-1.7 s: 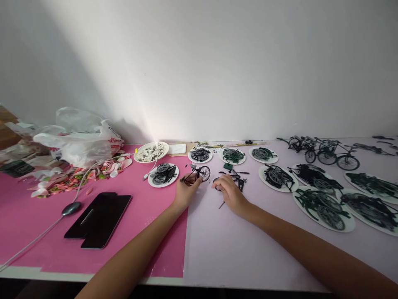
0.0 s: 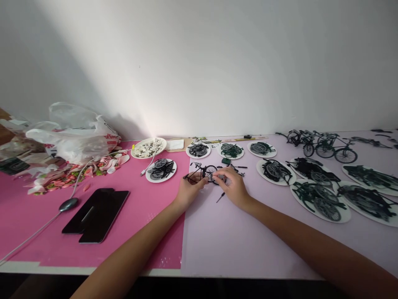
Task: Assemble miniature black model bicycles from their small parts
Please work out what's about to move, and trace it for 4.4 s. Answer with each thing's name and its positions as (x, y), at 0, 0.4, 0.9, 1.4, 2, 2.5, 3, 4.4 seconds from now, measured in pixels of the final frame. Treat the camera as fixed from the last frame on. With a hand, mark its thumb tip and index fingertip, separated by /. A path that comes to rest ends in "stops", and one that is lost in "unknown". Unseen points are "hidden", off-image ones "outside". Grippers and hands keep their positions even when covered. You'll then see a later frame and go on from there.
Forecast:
right hand: (215, 177)/(214, 177) (215, 177)/(213, 178) (215, 177)/(214, 178) (216, 176)/(216, 177) (215, 175)/(215, 178) (215, 176)/(215, 181) (215, 176)/(215, 181) (221, 170)/(218, 168)

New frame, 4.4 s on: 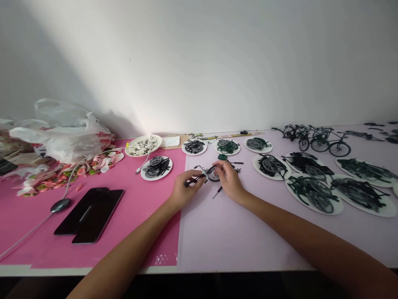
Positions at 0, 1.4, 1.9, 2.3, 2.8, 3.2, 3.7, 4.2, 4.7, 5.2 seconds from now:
right hand: (217, 167)/(213, 165) (216, 167)/(216, 165) (211, 174)/(214, 177) (212, 172)/(216, 180) (211, 172)/(215, 180) (210, 174)/(212, 177) (210, 173)/(212, 178) (211, 173)/(214, 181) (214, 169)/(216, 162) (216, 168)/(214, 167)

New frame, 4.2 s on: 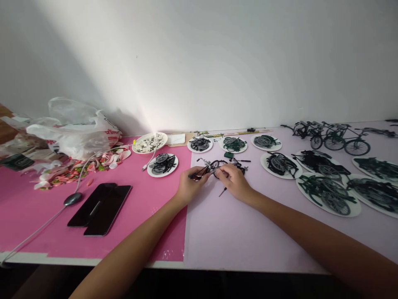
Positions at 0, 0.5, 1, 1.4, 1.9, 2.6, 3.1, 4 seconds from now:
right hand: (217, 170)/(220, 178) (220, 167)/(223, 159) (222, 165)/(220, 164) (222, 166)/(223, 163) (217, 171)/(220, 175) stops

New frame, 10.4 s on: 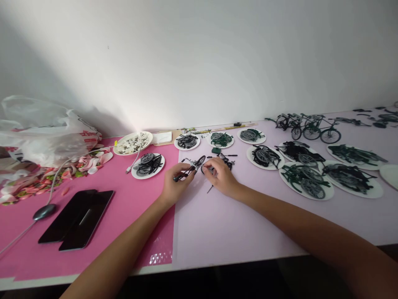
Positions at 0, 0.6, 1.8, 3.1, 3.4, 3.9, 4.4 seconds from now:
black model bicycle frame with one wheel: (191, 168) (192, 169) (199, 169) (202, 183) stops
left hand: (196, 171)/(192, 170) (197, 172)/(193, 171) (206, 184)/(199, 159) (205, 179)/(202, 172) stops
right hand: (204, 169)/(205, 172) (205, 169)/(206, 176) (206, 163)/(209, 167) (203, 177)/(210, 177) (205, 168)/(209, 174) stops

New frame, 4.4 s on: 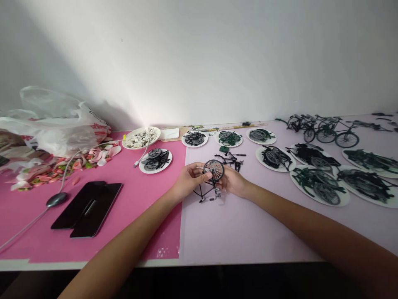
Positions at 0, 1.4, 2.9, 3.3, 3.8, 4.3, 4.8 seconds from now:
right hand: (213, 167)/(217, 173) (210, 171)/(215, 175) (210, 172)/(217, 175) (209, 173)/(216, 177) (212, 169)/(215, 174) (209, 175)/(217, 178) (211, 173)/(215, 174)

